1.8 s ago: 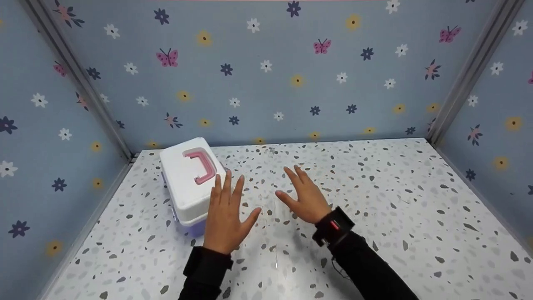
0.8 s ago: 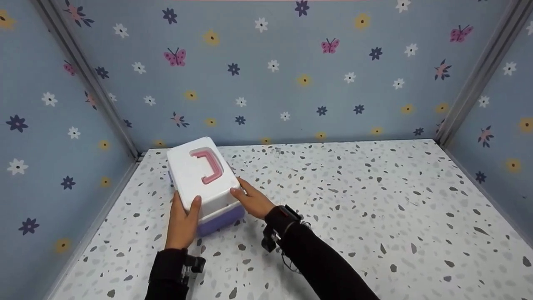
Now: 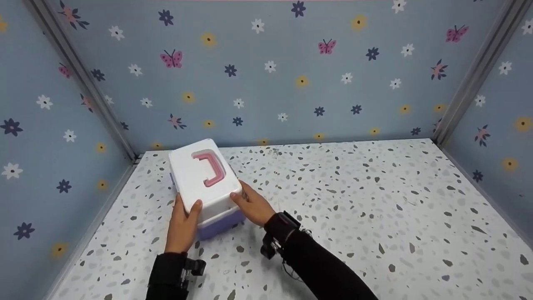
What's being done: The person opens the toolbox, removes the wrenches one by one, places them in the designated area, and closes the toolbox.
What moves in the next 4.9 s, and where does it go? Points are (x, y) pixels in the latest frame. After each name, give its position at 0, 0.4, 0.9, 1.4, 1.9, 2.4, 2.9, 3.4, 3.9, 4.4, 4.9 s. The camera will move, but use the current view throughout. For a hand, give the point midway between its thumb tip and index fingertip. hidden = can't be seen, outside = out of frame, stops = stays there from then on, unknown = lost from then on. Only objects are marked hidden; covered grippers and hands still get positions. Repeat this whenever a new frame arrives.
purple toolbox with white lid and pink handle: (207, 187) (216, 188) (231, 190) (248, 191) (266, 195) (285, 202) (296, 208) stops
left hand: (184, 190) (193, 191) (205, 193) (221, 194) (237, 197) (253, 203) unknown
right hand: (228, 181) (236, 184) (252, 183) (266, 184) (285, 192) (303, 203) (314, 213) (321, 205) (323, 188) (320, 195) (319, 197)

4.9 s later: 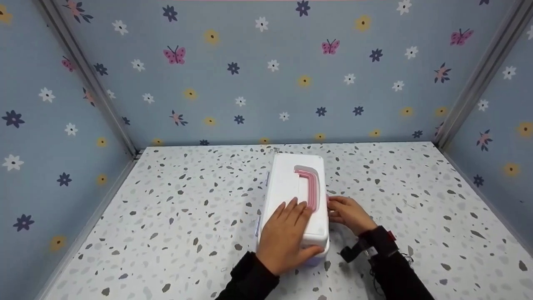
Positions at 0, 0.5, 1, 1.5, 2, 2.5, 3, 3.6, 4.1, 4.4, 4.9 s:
left hand: (311, 223) (311, 224) (311, 223) (312, 224) (311, 223) (311, 223) (312, 223) (314, 224) (323, 235) (322, 234) (315, 220)
right hand: (319, 197) (321, 197) (322, 198) (326, 195) (329, 202) (321, 205) (316, 205) (321, 197) (319, 198) stops

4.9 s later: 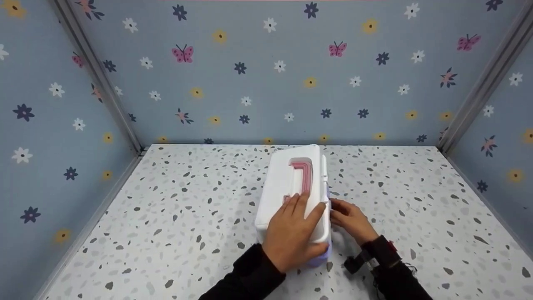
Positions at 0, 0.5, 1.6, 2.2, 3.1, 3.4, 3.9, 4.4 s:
purple toolbox with white lid and pink handle: (296, 207) (294, 205) (278, 206) (269, 207) stops
left hand: (320, 220) (293, 199) (209, 182) (196, 200) (194, 220) (193, 222) (188, 199) (214, 163)

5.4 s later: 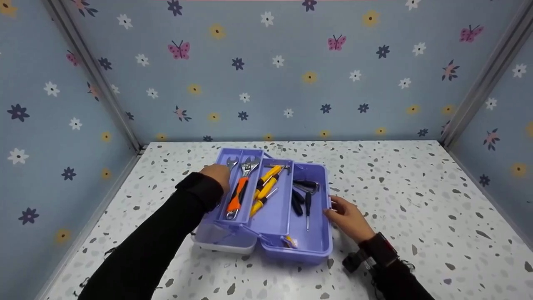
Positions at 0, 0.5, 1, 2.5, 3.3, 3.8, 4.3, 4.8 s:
silver double open-ended wrench: (223, 178) (222, 177) (204, 175) (316, 202) (329, 203) (359, 185) (364, 185) (365, 198)
left hand: (217, 183) (215, 182) (200, 174) (302, 213) (271, 198) (203, 181) (200, 188) (199, 189)
right hand: (318, 199) (317, 199) (320, 197) (303, 207) (319, 199) (348, 181) (354, 178) (356, 191)

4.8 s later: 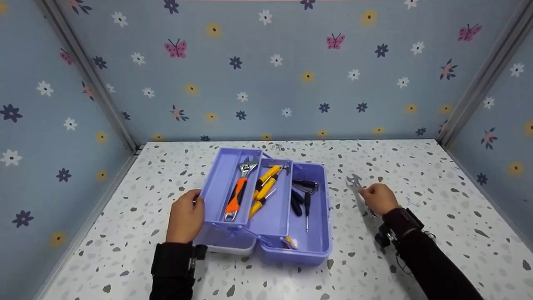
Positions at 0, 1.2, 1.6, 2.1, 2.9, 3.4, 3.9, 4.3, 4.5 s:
right hand: (355, 191) (354, 204) (356, 209) (356, 210) (337, 181) (317, 187) (316, 193) stops

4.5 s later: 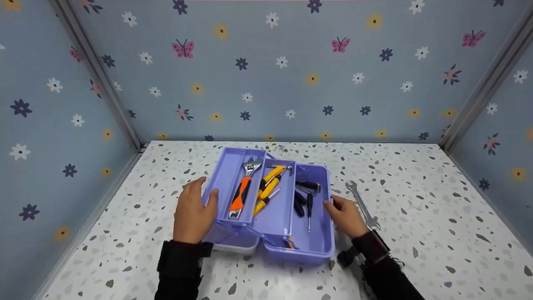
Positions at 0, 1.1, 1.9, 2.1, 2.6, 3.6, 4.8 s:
adjustable wrench with orange and black handle: (243, 187) (245, 186) (243, 186) (241, 183) (237, 180) (250, 169) (314, 204)
left hand: (206, 180) (242, 187) (242, 190) (241, 184) (242, 177) (252, 158) (304, 205)
right hand: (318, 196) (318, 197) (317, 196) (317, 195) (317, 196) (330, 180) (304, 200)

